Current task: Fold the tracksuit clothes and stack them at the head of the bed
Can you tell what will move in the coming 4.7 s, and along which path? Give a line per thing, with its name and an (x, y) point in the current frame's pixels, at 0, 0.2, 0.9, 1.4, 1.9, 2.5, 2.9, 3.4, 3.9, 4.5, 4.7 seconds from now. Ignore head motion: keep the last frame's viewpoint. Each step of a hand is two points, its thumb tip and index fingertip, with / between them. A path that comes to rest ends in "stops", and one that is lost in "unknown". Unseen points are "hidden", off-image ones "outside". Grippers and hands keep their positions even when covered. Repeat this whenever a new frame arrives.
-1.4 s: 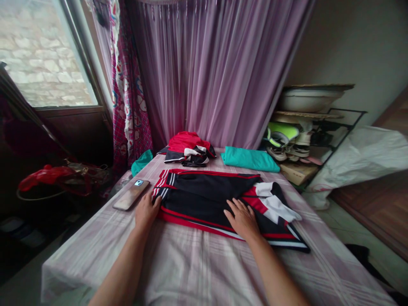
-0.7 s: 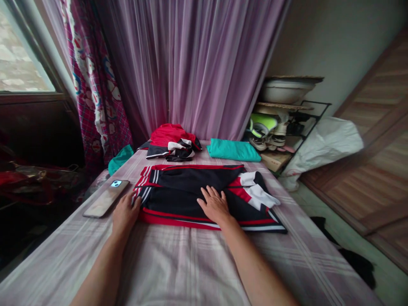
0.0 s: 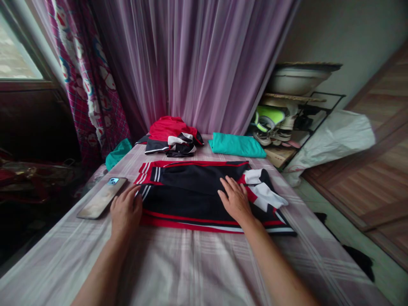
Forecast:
left hand: (139, 195)/(141, 187) (157, 200)/(160, 191) (161, 201)/(163, 196) (159, 200)/(161, 195) (142, 196)/(139, 192) (143, 186)/(142, 179) (155, 175)/(152, 174) (175, 153)/(173, 153) (175, 172)/(172, 174) (171, 178)/(172, 178) (174, 177)/(175, 176)
right hand: (221, 189)/(220, 178) (215, 176)/(215, 164) (221, 169)/(227, 166) (207, 176)/(210, 169) (218, 188)/(217, 181) (218, 186)/(216, 179) (204, 193)/(202, 187) (212, 182)/(207, 178) (225, 176)/(225, 169) (218, 183)/(217, 176) (218, 182)/(216, 174)

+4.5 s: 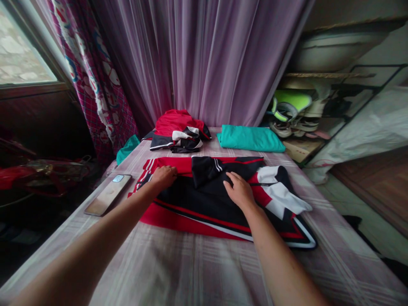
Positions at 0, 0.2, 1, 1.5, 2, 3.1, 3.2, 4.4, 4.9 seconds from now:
left hand: (175, 176)/(176, 175) (177, 175)/(179, 173) (202, 183)/(202, 176) (199, 174)/(198, 172) (181, 189)/(187, 173) (160, 174)/(153, 169) (159, 173)/(153, 168) (175, 179)/(171, 170) (176, 179)/(172, 170)
right hand: (226, 180)/(224, 172) (225, 180)/(224, 171) (227, 180)/(223, 176) (232, 182)/(226, 180) (231, 183)/(226, 180) (230, 181)/(226, 178) (230, 181)/(225, 177) (188, 172)/(188, 161) (235, 162)/(239, 159)

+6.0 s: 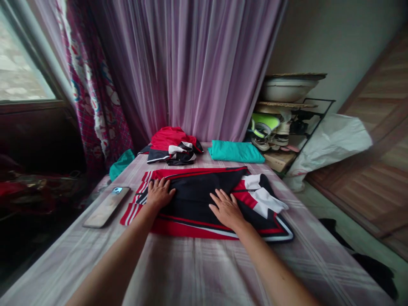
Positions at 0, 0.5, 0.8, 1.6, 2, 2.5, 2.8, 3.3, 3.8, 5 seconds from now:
red, navy and white track jacket: (204, 202) (207, 206) (207, 208) (195, 195) (197, 199) (225, 200) (229, 202) (231, 201) (228, 200) (200, 198)
left hand: (173, 188)/(169, 180) (139, 196)/(135, 199) (141, 199)/(131, 210) (137, 212)/(130, 213) unknown
right hand: (210, 205)/(209, 195) (214, 202)/(211, 197) (212, 197)/(208, 194) (151, 174)/(152, 170) (164, 166)/(160, 166) (219, 168)/(210, 167) (228, 171)/(221, 168) (193, 176)/(194, 170) (202, 200)/(199, 195) (191, 223)/(186, 200)

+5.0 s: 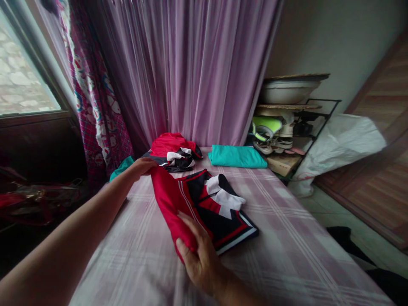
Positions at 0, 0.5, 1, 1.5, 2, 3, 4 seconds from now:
red, navy and white track jacket: (194, 211) (222, 206) (219, 204) (213, 206) stops
left hand: (162, 160)/(161, 162) (204, 169)/(201, 169) (187, 186)/(181, 189) (184, 188)/(180, 194) (177, 188)/(173, 186) (191, 195)/(187, 185) (203, 208)/(204, 195)
right hand: (182, 240)/(178, 213) (258, 221)/(256, 217) (250, 197)/(251, 189) (245, 188)/(248, 185) (243, 188)/(246, 181) (225, 195)/(228, 189) (224, 210)/(223, 198)

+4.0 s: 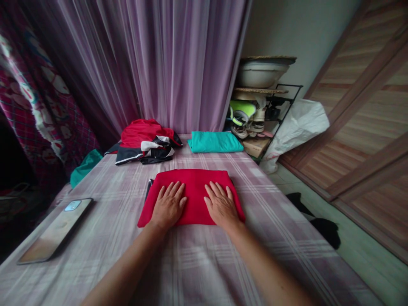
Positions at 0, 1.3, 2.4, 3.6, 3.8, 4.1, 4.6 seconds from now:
red, navy and white track jacket: (193, 196) (192, 195) (213, 136) stops
red track jacket with navy sleeves and chest badge: (146, 142) (146, 142) (146, 142) (148, 141) (148, 138) (152, 149) (153, 160)
left hand: (184, 197)/(185, 184) (150, 203)/(150, 199) (191, 151)/(192, 145) (143, 147)/(141, 149) (144, 143)/(143, 142) (156, 175)/(161, 175) (170, 196)/(173, 186)
right hand: (205, 196)/(204, 185) (229, 202)/(230, 201) (229, 141)/(232, 136) (209, 174)/(206, 172) (209, 173)/(206, 172) (207, 172)/(205, 168) (190, 184)/(183, 183)

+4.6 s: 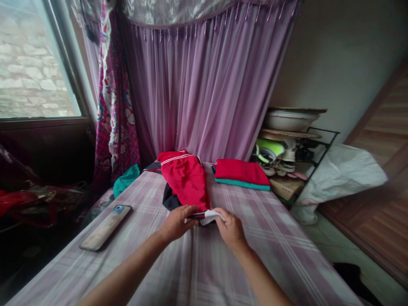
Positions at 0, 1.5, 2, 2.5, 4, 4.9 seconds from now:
red track jacket with navy sleeves and chest badge: (186, 184) (212, 198) (196, 201) (192, 202) (194, 195) (196, 211)
left hand: (196, 221)/(199, 212) (179, 185)/(182, 183) unknown
right hand: (216, 214)/(209, 212) (261, 225)/(255, 218) (251, 227)/(248, 227) (257, 178)/(256, 176) (234, 196)/(235, 196) unknown

